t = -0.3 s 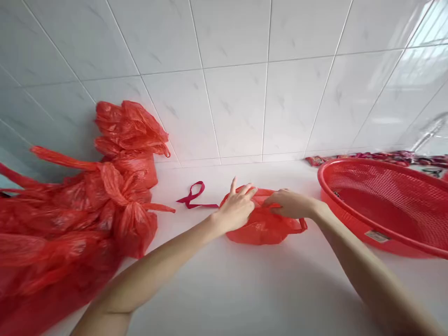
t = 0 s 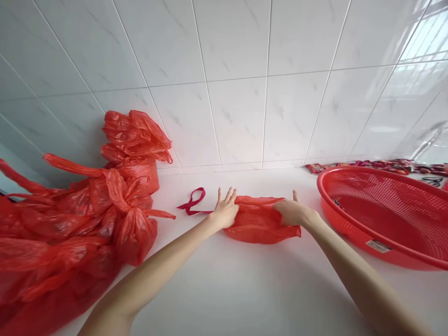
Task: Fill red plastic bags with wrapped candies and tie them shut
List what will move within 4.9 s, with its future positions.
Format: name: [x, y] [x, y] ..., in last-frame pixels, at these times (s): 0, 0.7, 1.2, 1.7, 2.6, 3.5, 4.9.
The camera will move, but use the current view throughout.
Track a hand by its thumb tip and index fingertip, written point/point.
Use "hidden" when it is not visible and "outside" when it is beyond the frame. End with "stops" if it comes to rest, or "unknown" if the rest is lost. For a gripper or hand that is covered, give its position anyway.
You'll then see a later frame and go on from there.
left hand: [227, 216]/[235, 216] [239, 213]/[250, 223] [242, 234]/[243, 212] [247, 233]/[247, 216] [244, 234]/[244, 221] [257, 233]/[255, 221] [234, 215]/[242, 211]
right hand: [291, 217]/[282, 224] [282, 221]/[271, 219] [296, 226]/[275, 217] [283, 224]/[276, 222] [289, 222]/[277, 221] [289, 225]/[278, 222] [293, 229]/[281, 216]

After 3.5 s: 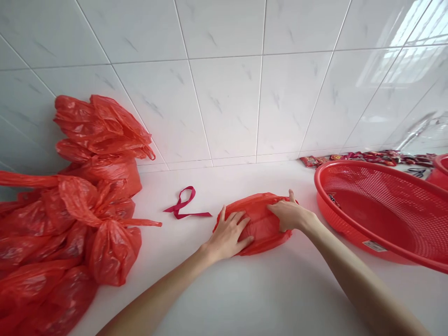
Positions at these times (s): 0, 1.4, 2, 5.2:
red plastic bag: [258, 223] [258, 215] [258, 216] [266, 213]
handful of red wrapped candies: [333, 199] [333, 199] [333, 199] [359, 216]
left hand: [253, 236]/[251, 221] [228, 216]/[236, 212] [235, 219]/[237, 210] [232, 208]/[235, 207]
right hand: [286, 226]/[275, 222] [290, 230]/[277, 215] [284, 228]/[274, 212] [360, 227]/[334, 216]

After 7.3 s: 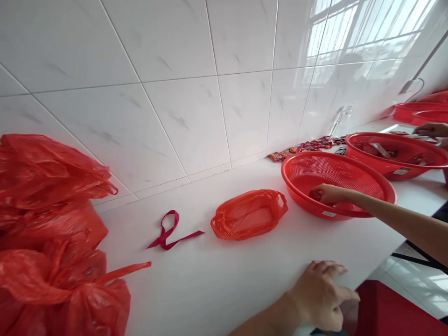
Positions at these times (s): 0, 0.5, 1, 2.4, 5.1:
handful of red wrapped candies: [317, 194] [328, 188] [320, 197] hidden hidden
left hand: [344, 307]/[359, 297] [343, 307]/[359, 299] [344, 309]/[357, 298] [347, 313]/[356, 301] [350, 319]/[357, 301]
right hand: [319, 203]/[316, 202] [331, 199]/[324, 192] [313, 204]/[319, 204] unknown

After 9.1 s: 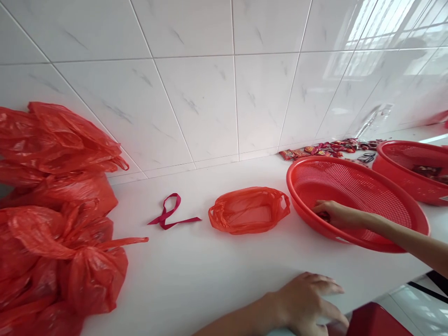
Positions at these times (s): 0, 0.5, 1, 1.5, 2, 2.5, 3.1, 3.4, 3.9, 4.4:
handful of red wrapped candies: [323, 213] [297, 179] [252, 200] [251, 203] [254, 209] [256, 214] [250, 223] stops
left hand: [332, 335]/[347, 325] [332, 333]/[347, 324] [331, 332]/[346, 321] [336, 330]/[348, 318] [253, 235]/[259, 228] [248, 219]/[252, 215] [247, 223]/[250, 231] [246, 224]/[249, 231] [246, 227]/[249, 235] [246, 226]/[248, 236]
right hand: [321, 219]/[323, 221] [287, 193]/[287, 184] [253, 205]/[248, 201] [248, 195]/[245, 190] [261, 204]/[259, 198] [257, 217]/[251, 208] [253, 224]/[247, 218] [255, 225]/[248, 217] stops

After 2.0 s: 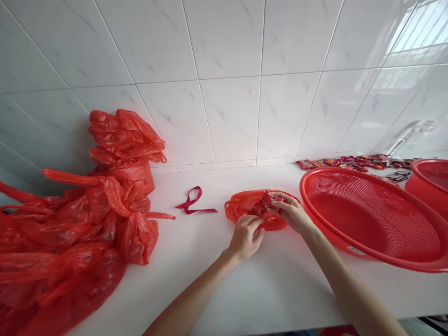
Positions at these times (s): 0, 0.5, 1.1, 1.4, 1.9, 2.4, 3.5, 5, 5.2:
handful of red wrapped candies: [265, 204] [266, 210] [260, 215] stops
left hand: [262, 229]/[268, 225] [259, 212]/[263, 211] [258, 215]/[259, 223] [256, 215]/[258, 223] [257, 217]/[258, 225] [256, 216]/[257, 226] [254, 217]/[257, 229] [255, 216]/[261, 231] [260, 219]/[266, 232]
right hand: [271, 200]/[270, 196] [267, 210]/[263, 204] [262, 215]/[258, 211] [264, 216]/[259, 210] stops

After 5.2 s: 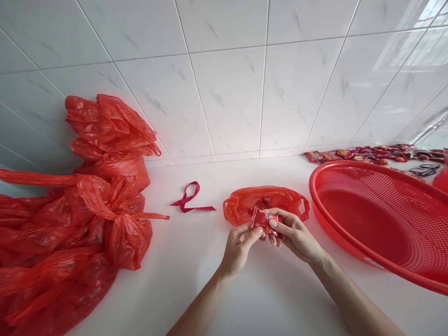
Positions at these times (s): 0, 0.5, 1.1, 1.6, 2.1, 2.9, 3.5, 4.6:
red plastic bag: [266, 204] [266, 204] [266, 204] [266, 204] [266, 204] [266, 204] [263, 219] [265, 220]
handful of red wrapped candies: [263, 220] [261, 216] [259, 223] [250, 225] [259, 227] [263, 210] [259, 214] [263, 216]
left hand: [263, 226]/[270, 241] [258, 223]/[262, 238] [252, 217]/[254, 223] [249, 215]/[251, 224] [255, 221]/[261, 228] [260, 237]/[268, 239] [261, 241]/[266, 248] [256, 223]/[260, 218]
right hand: [270, 220]/[262, 216] [272, 220]/[266, 220] [266, 221]/[264, 229] [270, 218]/[261, 217] [266, 222]/[262, 225] [275, 209]/[274, 199] [270, 225]/[261, 215] [266, 219]/[261, 203]

